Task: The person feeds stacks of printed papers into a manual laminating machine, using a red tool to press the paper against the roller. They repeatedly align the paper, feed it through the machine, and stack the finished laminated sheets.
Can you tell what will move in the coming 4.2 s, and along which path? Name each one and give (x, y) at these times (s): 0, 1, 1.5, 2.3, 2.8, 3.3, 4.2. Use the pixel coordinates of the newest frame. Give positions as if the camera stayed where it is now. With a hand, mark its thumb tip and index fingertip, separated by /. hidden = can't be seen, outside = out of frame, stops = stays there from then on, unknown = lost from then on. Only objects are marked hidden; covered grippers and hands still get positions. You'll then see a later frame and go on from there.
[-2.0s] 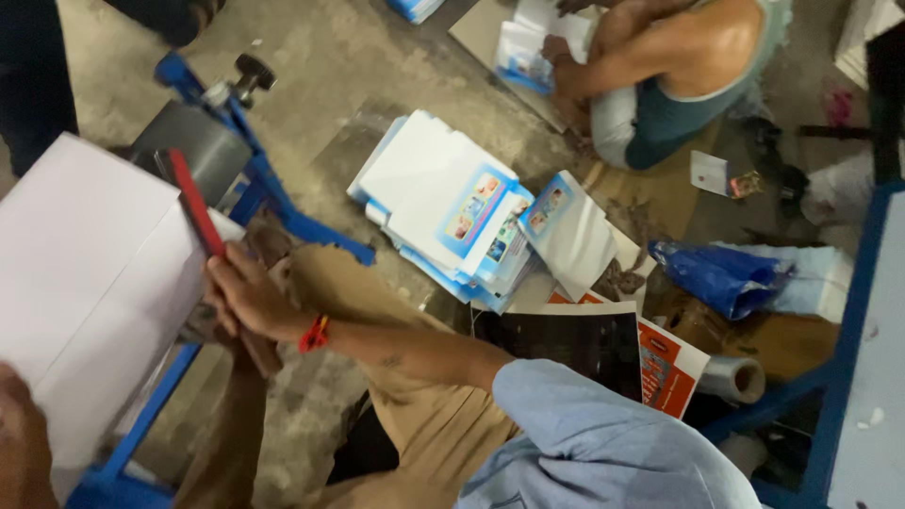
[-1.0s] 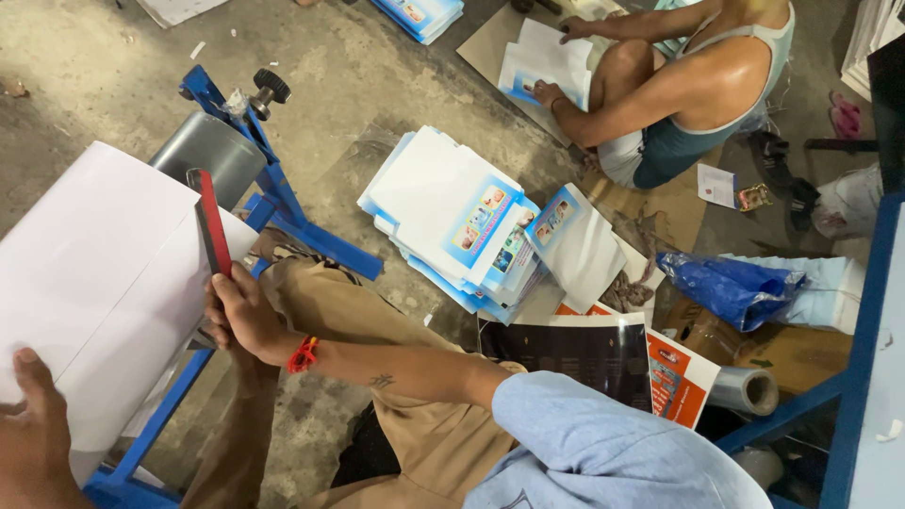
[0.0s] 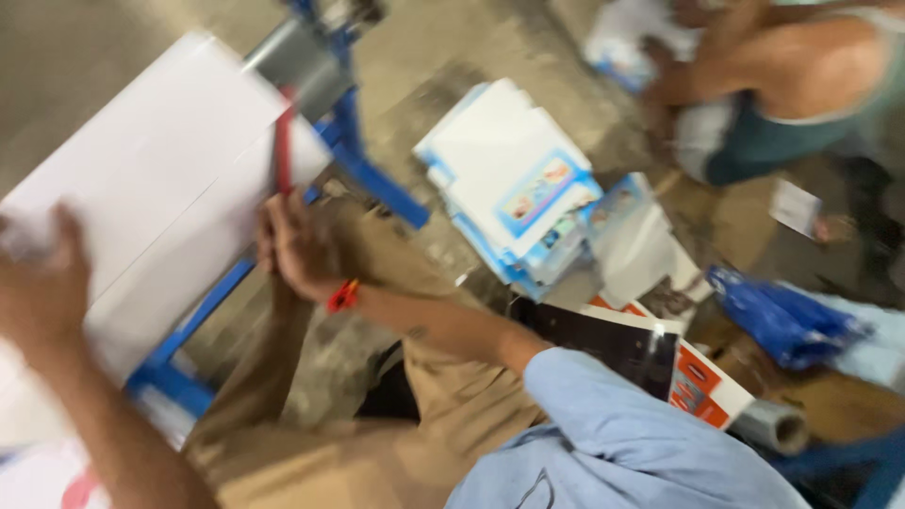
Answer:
red blade tool with wooden handle: (286, 191) (233, 444) (252, 253) (183, 331) (249, 229) (280, 197) (206, 325)
bunch of glossy white laminated sheets: (165, 213) (158, 189) (119, 230) (146, 226) (115, 236) (105, 238) (128, 209)
right hand: (274, 198)/(268, 225) (221, 429)/(218, 428) (255, 263)/(249, 271) (177, 333)/(178, 356) (248, 237)/(247, 248) (273, 191)/(267, 207) (200, 336)/(209, 344)

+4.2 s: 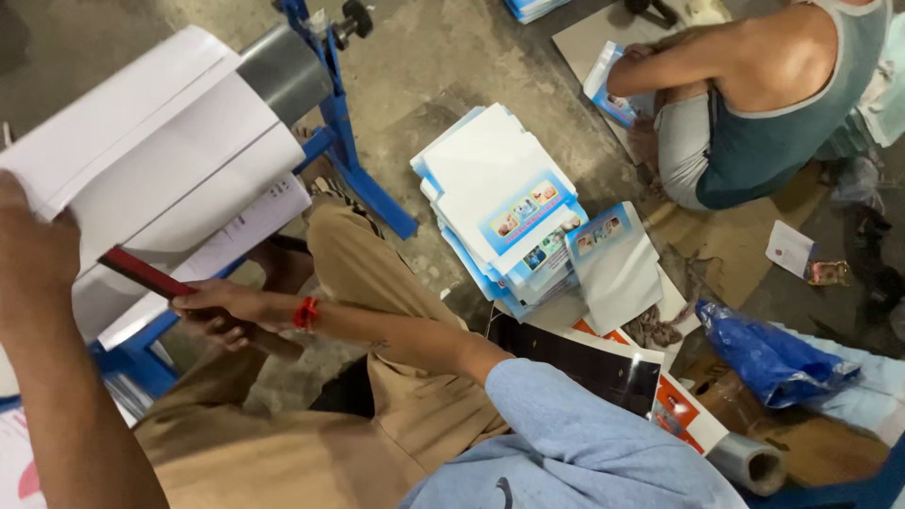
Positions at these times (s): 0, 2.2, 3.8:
red blade tool with wooden handle: (195, 300) (182, 311) (300, 157)
bunch of glossy white laminated sheets: (134, 177) (170, 192) (83, 222)
left hand: (69, 217)/(15, 189) (152, 178)/(102, 151) (65, 227)/(6, 190)
right hand: (189, 309)/(196, 319) (160, 298)/(189, 312) (297, 150)/(291, 165)

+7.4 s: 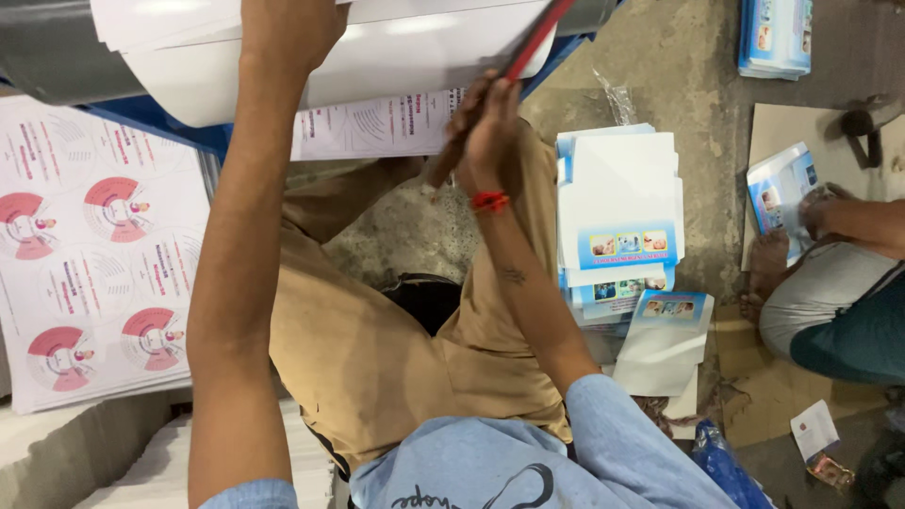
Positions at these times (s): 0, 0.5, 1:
red blade tool with wooden handle: (498, 85) (240, 137) (487, 87)
right hand: (505, 85)/(484, 80) (280, 154)/(277, 128) (491, 76)/(472, 88)

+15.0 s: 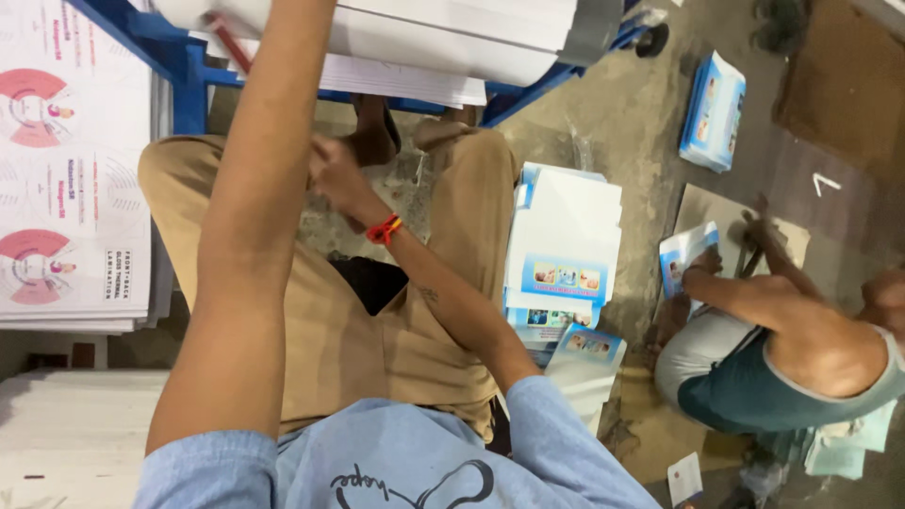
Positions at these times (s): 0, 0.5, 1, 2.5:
red blade tool with wooden handle: (297, 120) (363, 105) (323, 49) (537, 96)
right hand: (305, 140)/(296, 153) (361, 109)/(351, 135) (325, 96)/(322, 116) (544, 93)/(520, 104)

